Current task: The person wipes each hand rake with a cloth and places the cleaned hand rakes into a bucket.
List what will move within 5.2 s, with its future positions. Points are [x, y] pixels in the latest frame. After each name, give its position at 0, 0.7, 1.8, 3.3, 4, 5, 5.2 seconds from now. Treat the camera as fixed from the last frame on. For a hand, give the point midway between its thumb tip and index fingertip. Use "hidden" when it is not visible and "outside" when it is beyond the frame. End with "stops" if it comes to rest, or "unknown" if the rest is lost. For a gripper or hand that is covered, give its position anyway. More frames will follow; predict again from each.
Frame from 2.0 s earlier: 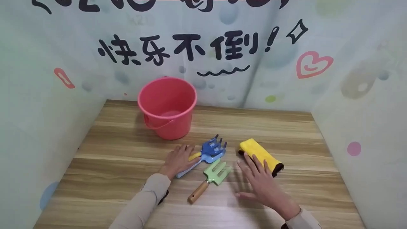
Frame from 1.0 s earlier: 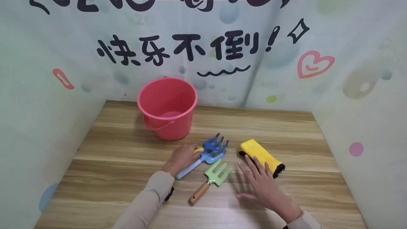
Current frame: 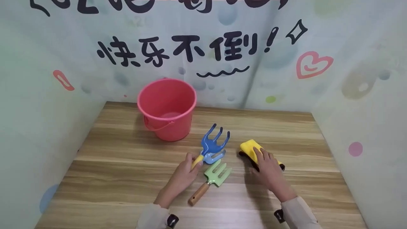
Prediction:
dark blue hand rake with yellow handle: [205, 153] [215, 168] [218, 172] [222, 177] [223, 174] [218, 180] [218, 181]
yellow and black cloth: [259, 155] [259, 153] [254, 186] [250, 183] [247, 186] stops
left hand: [199, 156] [209, 171] [213, 176] [217, 180] [219, 178] [214, 183] [213, 183]
right hand: [251, 154] [252, 150] [250, 170] [250, 170] [247, 171] stops

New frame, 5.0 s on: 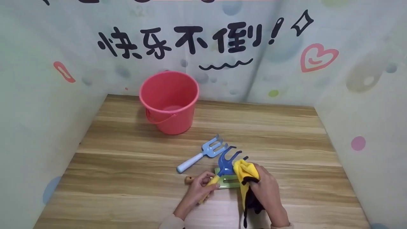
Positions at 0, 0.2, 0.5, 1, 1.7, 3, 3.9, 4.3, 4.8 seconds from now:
yellow and black cloth: [247, 181] [249, 181] [252, 181] [257, 180] [236, 184] [248, 176] [234, 184] [236, 182] [243, 178]
right hand: [249, 168] [251, 166] [256, 165] [259, 165] [238, 171] [255, 162] [232, 168] [237, 165] [244, 161]

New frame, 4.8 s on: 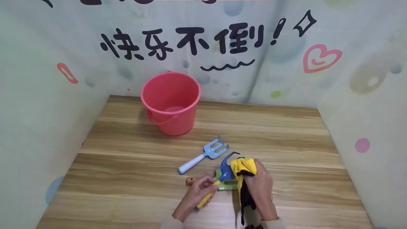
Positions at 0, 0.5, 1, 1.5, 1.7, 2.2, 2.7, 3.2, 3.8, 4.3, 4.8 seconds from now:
yellow and black cloth: [244, 179] [247, 178] [267, 173] [237, 182] [234, 184] [238, 179] [249, 180] [253, 182] [238, 183] [244, 182] [263, 181]
right hand: [245, 163] [250, 161] [271, 158] [237, 168] [233, 169] [241, 165] [253, 165] [256, 171] [241, 171] [248, 170] [268, 171]

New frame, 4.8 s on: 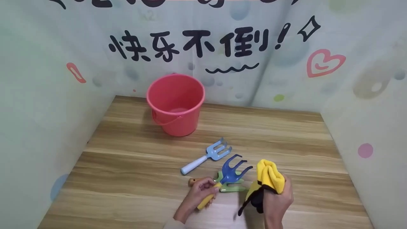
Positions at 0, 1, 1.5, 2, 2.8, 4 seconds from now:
yellow and black cloth: [266, 183] [240, 185] [245, 184] [260, 183] [246, 200] hidden
right hand: [271, 173] [242, 172] [249, 172] [267, 172] [248, 180] unknown

